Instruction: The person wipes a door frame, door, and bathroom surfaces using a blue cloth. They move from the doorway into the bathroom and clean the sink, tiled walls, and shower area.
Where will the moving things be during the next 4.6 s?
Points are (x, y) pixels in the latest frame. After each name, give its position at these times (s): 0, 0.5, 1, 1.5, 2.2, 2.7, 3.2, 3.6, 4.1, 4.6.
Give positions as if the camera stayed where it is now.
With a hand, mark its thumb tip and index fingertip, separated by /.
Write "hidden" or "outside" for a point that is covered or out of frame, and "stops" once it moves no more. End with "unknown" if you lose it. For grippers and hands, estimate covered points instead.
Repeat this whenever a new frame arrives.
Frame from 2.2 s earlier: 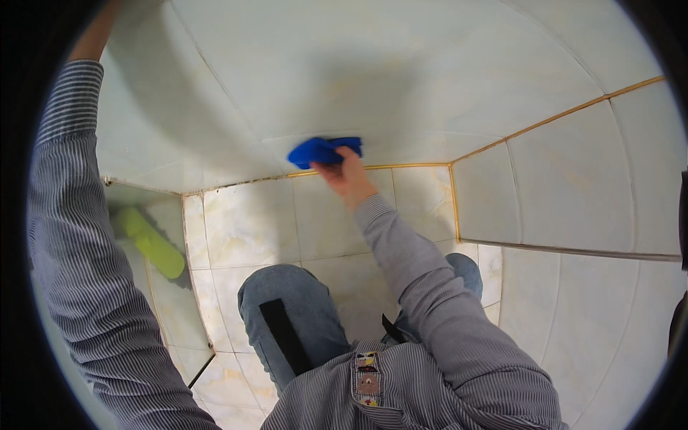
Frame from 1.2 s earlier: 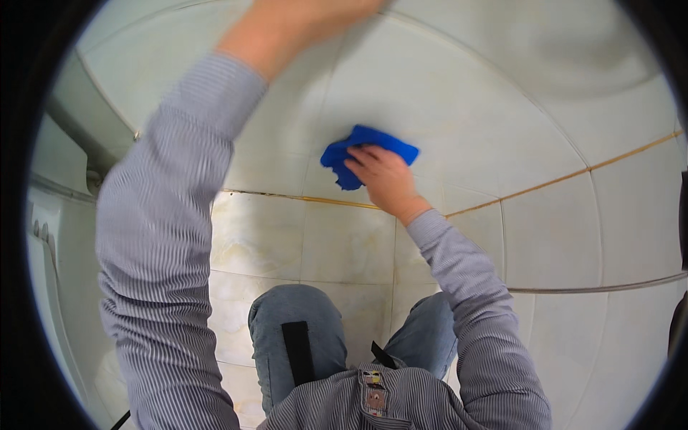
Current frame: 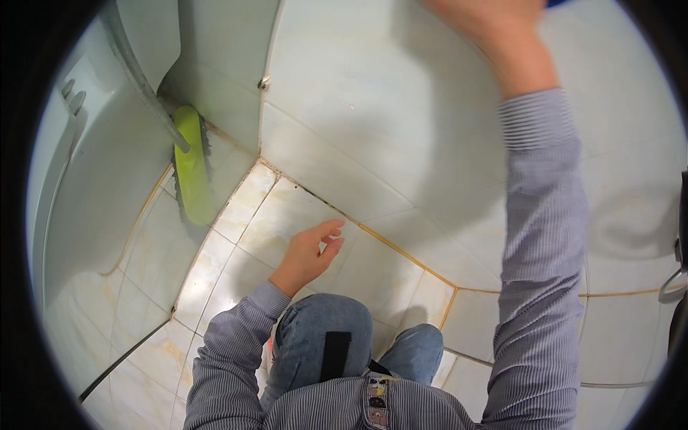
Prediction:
blue cloth: hidden (409, 129) (599, 267) (555, 326) (606, 326) (491, 343) (545, 378) (497, 362) (506, 363) (546, 389)
left hand: (338, 242)/(340, 223) (338, 237)/(343, 220) (551, 306)/(558, 298) (523, 320)/(528, 314) (527, 318)/(531, 311) (521, 321)/(526, 314) (496, 343)/(502, 338) (537, 366)/(554, 359) (565, 383)/(588, 361) (567, 374)/(585, 365)

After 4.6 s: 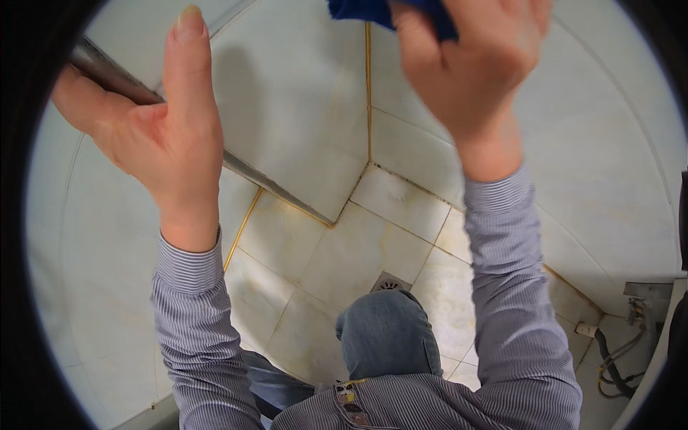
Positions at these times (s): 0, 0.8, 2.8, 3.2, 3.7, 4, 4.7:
blue cloth: (387, 11) (487, 90) (635, 273) hidden hidden hidden hidden
right hand: (403, 10)/outside (480, 122)/(472, 91) (639, 271)/(641, 273) unknown

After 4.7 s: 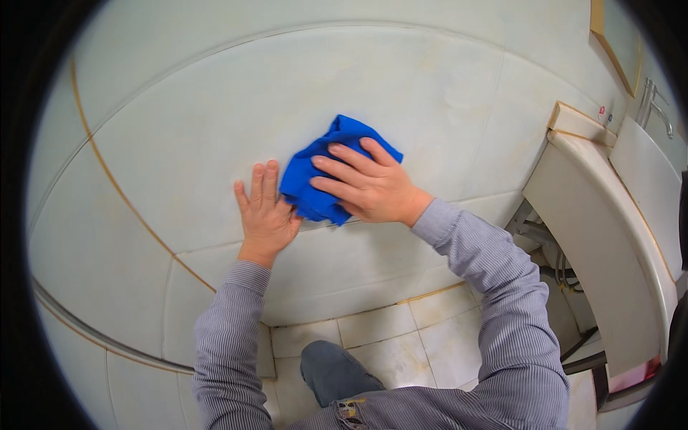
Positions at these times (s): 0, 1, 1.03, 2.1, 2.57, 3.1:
blue cloth: (333, 169) (120, 125) (121, 125) (310, 108) (86, 195) (173, 335)
left hand: (297, 200)/(293, 175) (91, 277)/(83, 262) (91, 277)/(83, 262) unknown
right hand: (344, 180)/(320, 167) (130, 148)/(105, 131) (128, 149)/(104, 131) (310, 134)/(301, 103) (89, 186)/(83, 150) (183, 353)/(163, 326)

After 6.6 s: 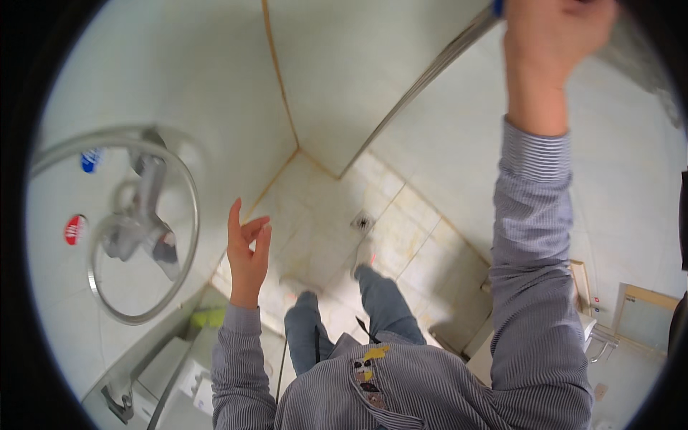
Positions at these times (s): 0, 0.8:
blue cloth: (501, 8) (456, 16)
left hand: (264, 228)/(239, 201) (382, 148)/(348, 38)

